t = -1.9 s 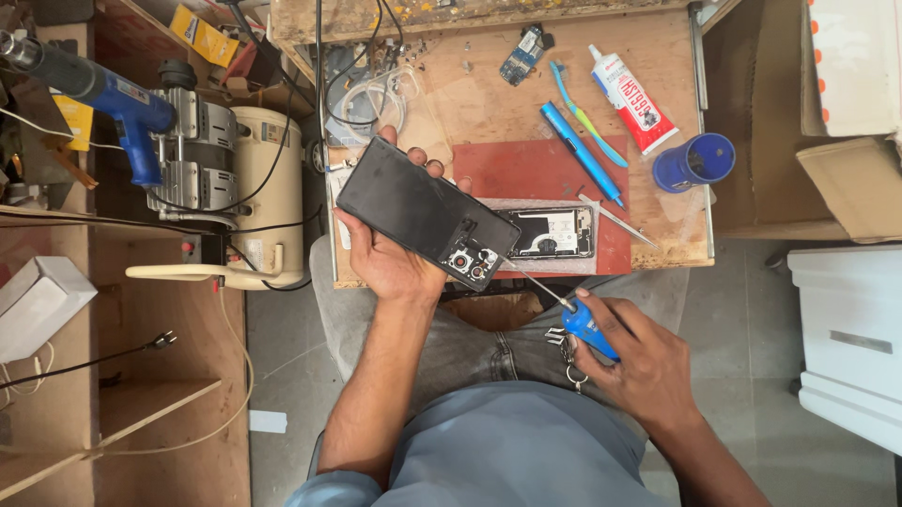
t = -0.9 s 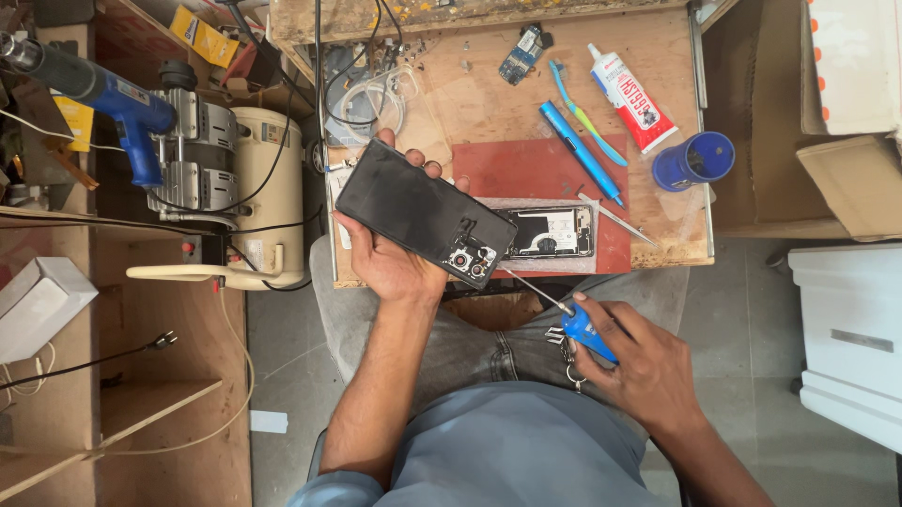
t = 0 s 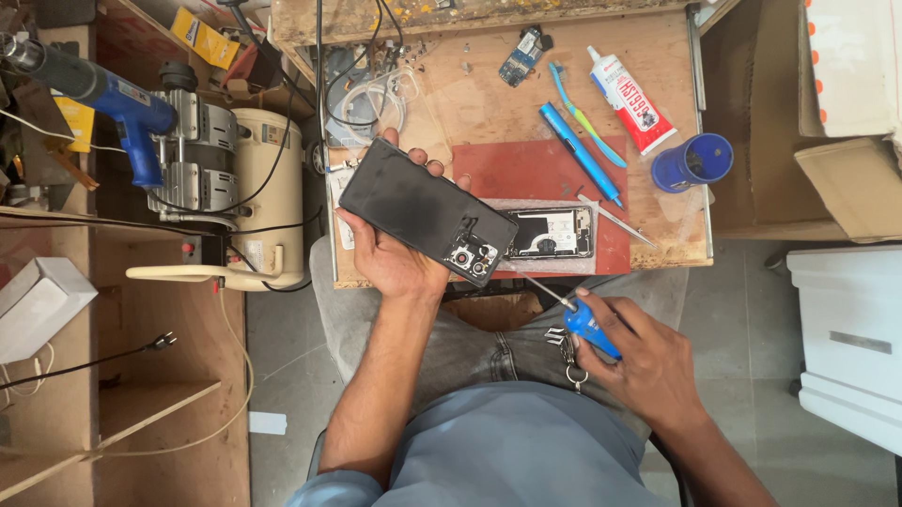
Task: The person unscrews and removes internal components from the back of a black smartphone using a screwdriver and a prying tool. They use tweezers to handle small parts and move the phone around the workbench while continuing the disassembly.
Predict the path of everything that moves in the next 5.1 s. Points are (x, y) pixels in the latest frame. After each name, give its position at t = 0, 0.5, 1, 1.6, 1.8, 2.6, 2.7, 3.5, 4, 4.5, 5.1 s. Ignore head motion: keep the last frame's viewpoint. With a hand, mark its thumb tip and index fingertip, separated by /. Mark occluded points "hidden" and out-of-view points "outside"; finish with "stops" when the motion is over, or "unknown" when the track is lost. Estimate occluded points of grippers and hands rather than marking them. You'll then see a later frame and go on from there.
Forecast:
blue electric screwdriver tool: (591, 328) (591, 325) (589, 325) (589, 327) (590, 327) (588, 331) (588, 332) (580, 340) (583, 340) (580, 343) (573, 347)
right hand: (578, 337)/(581, 291) (577, 333)/(582, 287) (577, 334)/(581, 288) (577, 336)/(580, 290) (577, 338)/(580, 291) (575, 343)/(579, 295) (576, 343)/(578, 296) (570, 349)/(569, 303) (574, 351)/(571, 304) (572, 351)/(568, 306) (562, 356)/(560, 308)

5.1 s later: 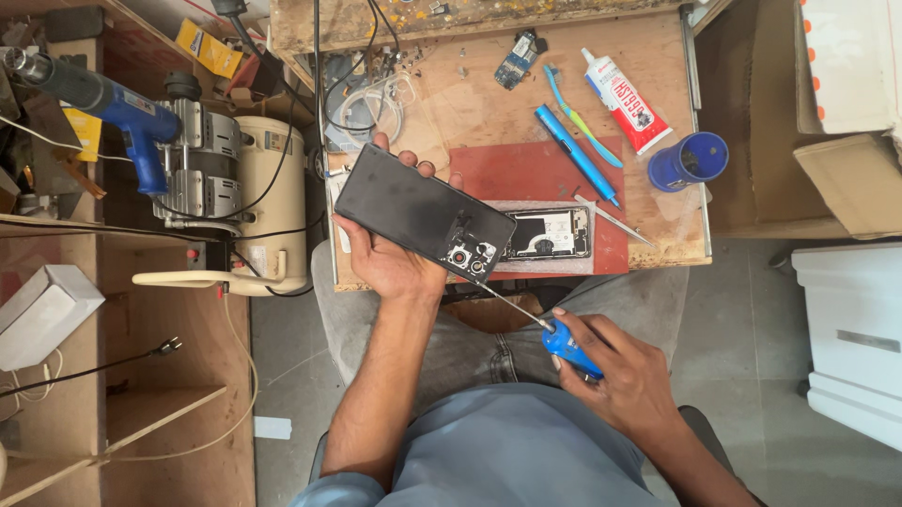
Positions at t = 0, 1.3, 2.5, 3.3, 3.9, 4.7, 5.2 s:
black phone body with camera cutouts: (426, 214) (426, 217) (446, 225) (407, 210) (398, 209) stops
blue electric screwdriver tool: (571, 348) (555, 342) (536, 314) (549, 321) (543, 334) (552, 339) (550, 344)
left hand: (323, 212)/(378, 140) (325, 228)/(371, 145) (363, 184)/(452, 138) (345, 224)/(423, 145) (341, 230)/(410, 146) stops
right hand: (560, 357)/(557, 309) (546, 351)/(546, 302) (540, 307)/(514, 269) (537, 323)/(545, 283) (532, 343)/(536, 295) (540, 348)/(545, 298) (539, 353)/(542, 303)

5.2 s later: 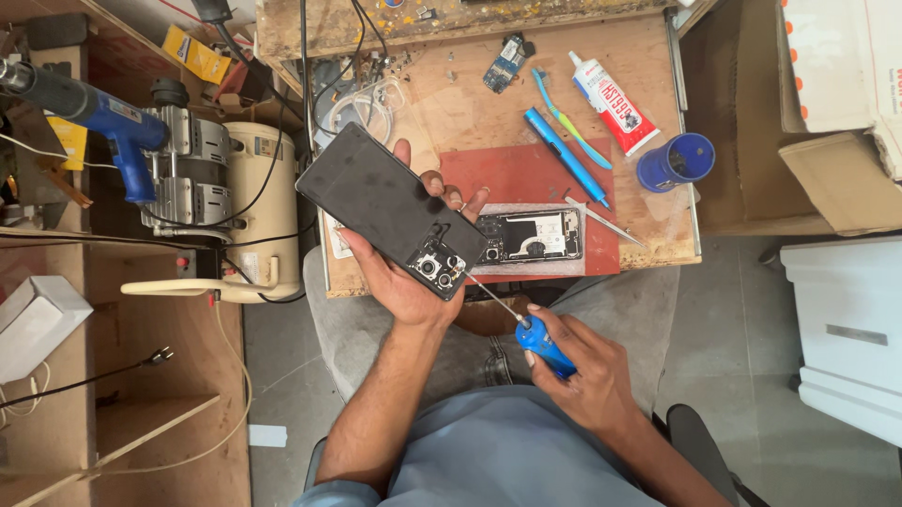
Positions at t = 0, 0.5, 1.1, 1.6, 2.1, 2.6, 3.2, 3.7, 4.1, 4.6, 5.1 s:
blue electric screwdriver tool: (544, 345) (547, 342) (551, 344) (551, 343) (543, 360) stops
right hand: (534, 354)/(535, 304) (537, 352)/(540, 301) (539, 354)/(540, 304) (541, 352)/(542, 302) (533, 368)/(531, 320) stops

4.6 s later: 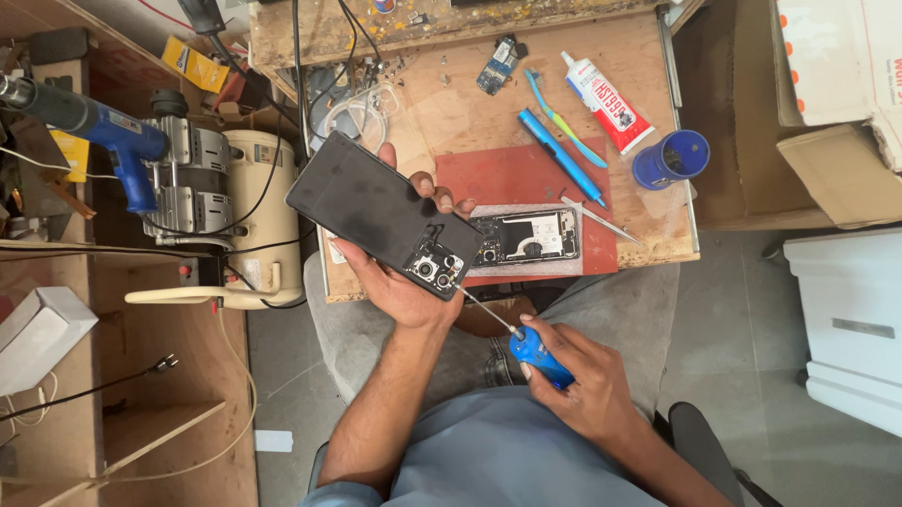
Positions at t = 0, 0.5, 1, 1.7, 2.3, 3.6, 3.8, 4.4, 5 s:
black phone body with camera cutouts: (385, 215) (386, 214) (386, 215) (389, 215) (391, 213) (365, 232) (362, 231) (352, 245) (357, 269)
blue electric screwdriver tool: (540, 356) (541, 358) (542, 354) (543, 353) (541, 356) (529, 380) (526, 377) (531, 379) (525, 382)
left hand: (329, 243)/(388, 152) (328, 242)/(391, 158) (331, 244)/(391, 152) (331, 240)/(394, 157) (332, 236)/(396, 150) (317, 289)/(360, 170) (313, 292)/(354, 170) (309, 313)/(343, 180) (320, 352)/(346, 201)
right hand: (528, 366)/(528, 315) (529, 369)/(527, 319) (532, 364)/(530, 312) (534, 363)/(532, 311) (533, 363)/(529, 315) (517, 392)/(513, 337) (514, 391)/(512, 334) (522, 392)/(518, 337) (514, 398)/(509, 339)

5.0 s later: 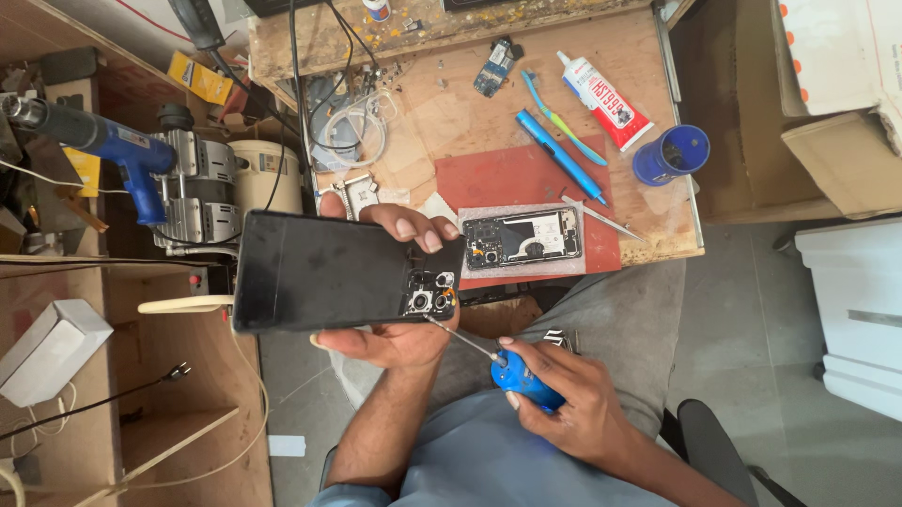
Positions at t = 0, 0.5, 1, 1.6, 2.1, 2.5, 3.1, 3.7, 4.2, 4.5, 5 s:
black phone body with camera cutouts: (350, 273) (359, 274) (357, 261) (365, 252) (373, 253) (371, 251) (368, 249) (375, 242) stops
blue electric screwdriver tool: (524, 380) (519, 379) (530, 380) (529, 379) (526, 377) (515, 372) (520, 374) (530, 370) (537, 372) (542, 373) (563, 355)
left hand: (315, 356)/(337, 206) (327, 360)/(351, 209) (307, 333)/(348, 198) (310, 309)/(369, 187) (317, 308)/(378, 190) (318, 306)/(379, 187) (311, 304)/(375, 186) (312, 289)/(381, 181) (313, 287)/(383, 180) (312, 287)/(381, 178) (311, 280)/(380, 174)
right hand: (515, 396)/(507, 338) (512, 395)/(502, 338) (523, 395)/(514, 339) (519, 396)/(512, 337) (517, 393)/(509, 336) (508, 387)/(498, 330) (512, 390)/(500, 332) (525, 385)/(514, 331) (531, 386)/(521, 332) (535, 387)/(525, 336) (555, 367)/(550, 316)

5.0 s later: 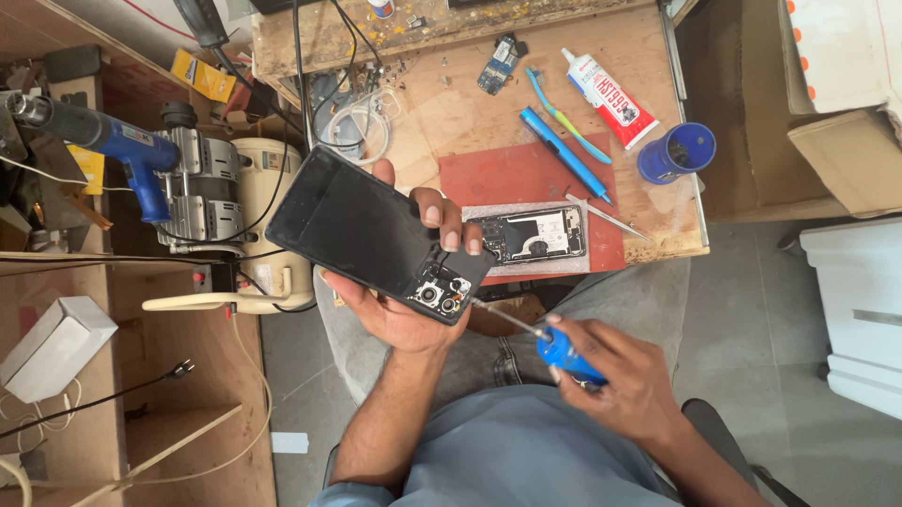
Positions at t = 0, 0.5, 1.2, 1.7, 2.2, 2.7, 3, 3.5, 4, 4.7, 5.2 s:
black phone body with camera cutouts: (379, 237) (376, 236) (376, 237) (388, 234) (392, 241) (415, 268) (421, 274) (407, 280) (458, 299) (425, 198) (468, 141)
blue electric screwdriver tool: (568, 355) (573, 346) (571, 353) (567, 330) (631, 286) (543, 170) (535, 133) (546, 146) (553, 150) stops
left hand: (315, 279)/(384, 173) (316, 276)/(384, 172) (315, 275)/(381, 171) (322, 264)/(392, 169) (334, 241)/(404, 184) (376, 246)/(437, 241) (379, 249)/(443, 247) (401, 263)/(433, 279) (429, 309)/(442, 295) (389, 174)/(382, 158) (417, 193)/(409, 175)
right hand: (560, 367)/(555, 315) (564, 356)/(561, 306) (562, 362)/(557, 313) (557, 342)/(553, 292) (616, 291)/(636, 243) (531, 185)/(535, 139) (529, 146)/(536, 104) (551, 161)/(547, 119) (507, 286)/(505, 276) (462, 206)/(462, 194) (481, 152)/(486, 147)

